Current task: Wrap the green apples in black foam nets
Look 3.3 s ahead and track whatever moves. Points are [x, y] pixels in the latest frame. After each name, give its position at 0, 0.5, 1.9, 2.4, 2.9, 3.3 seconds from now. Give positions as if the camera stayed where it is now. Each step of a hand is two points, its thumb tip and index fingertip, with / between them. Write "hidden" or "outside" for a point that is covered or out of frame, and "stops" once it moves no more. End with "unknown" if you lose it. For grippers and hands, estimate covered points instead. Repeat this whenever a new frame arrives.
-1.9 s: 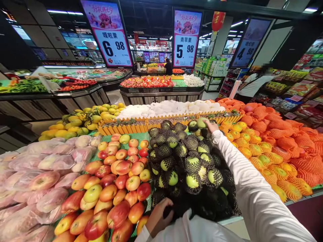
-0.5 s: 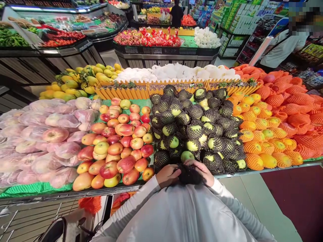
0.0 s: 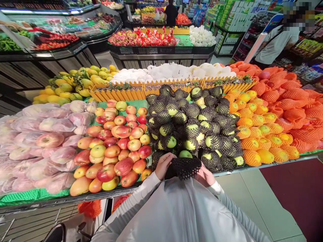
green apple: [185, 157] [186, 158] [178, 162] [183, 162] [188, 162] [212, 133]
black foam net: [184, 168] [191, 173] [178, 164] [183, 167] [188, 163] [209, 134]
left hand: [173, 155]/[176, 160] [183, 162]/[177, 163] [168, 155]/[177, 155] [179, 160]/[180, 154] [178, 160]/[187, 155] [198, 163]/[195, 153]
right hand: [199, 164]/[198, 162] [197, 162]/[192, 165] [190, 155]/[184, 155] [190, 162]/[187, 154] [197, 172]/[195, 155] [210, 142]/[212, 125]

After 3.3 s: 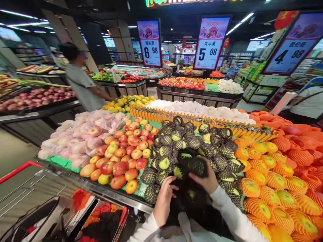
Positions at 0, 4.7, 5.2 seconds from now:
right hand: [191, 174]/[199, 159] [109, 206]/[110, 204] [162, 188]/[173, 182]

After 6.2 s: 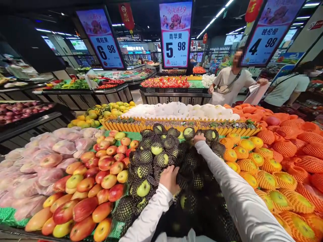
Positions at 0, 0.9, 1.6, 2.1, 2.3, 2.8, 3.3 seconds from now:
pale green apple in thin wrapper: hidden [191, 139] [194, 128] [187, 194] [184, 192] [182, 194] [185, 199]
left hand: [178, 182]/[179, 169] [181, 183]/[180, 169] [186, 184]/[178, 161] [194, 210]/[183, 175] [187, 197]/[184, 177] [181, 204]/[186, 182] [178, 206]/[182, 189]
right hand: [189, 141]/[195, 138] [188, 142]/[196, 137] [190, 132]/[196, 127] [188, 201]/[186, 179] [196, 204]/[189, 189] [204, 219]/[209, 198] [205, 215]/[206, 217]

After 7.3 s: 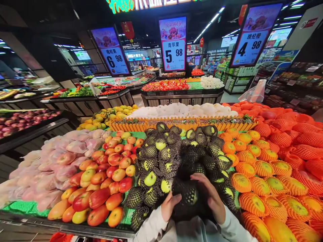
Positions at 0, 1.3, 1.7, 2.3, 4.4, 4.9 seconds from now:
green apple: hidden hidden [180, 129] [218, 184] hidden [158, 198]
black foam net: hidden hidden hidden [165, 202] [174, 213] [164, 204]
left hand: [181, 196]/[187, 188] [178, 194]/[181, 184] [168, 182]/[168, 184] [159, 195]/[160, 192] [171, 209]/[176, 193] unknown
right hand: [205, 201]/[191, 179] [180, 133]/[181, 130] [178, 130]/[182, 125] [233, 184]/[206, 170] unknown

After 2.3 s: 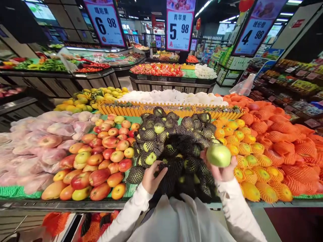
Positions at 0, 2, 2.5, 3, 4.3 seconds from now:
green apple: [219, 155] hidden [166, 170] [161, 164] [167, 168]
black foam net: [171, 173] [180, 180] [170, 174] [161, 168] [167, 169]
left hand: [166, 168]/[165, 166] [177, 177]/[180, 166] unknown

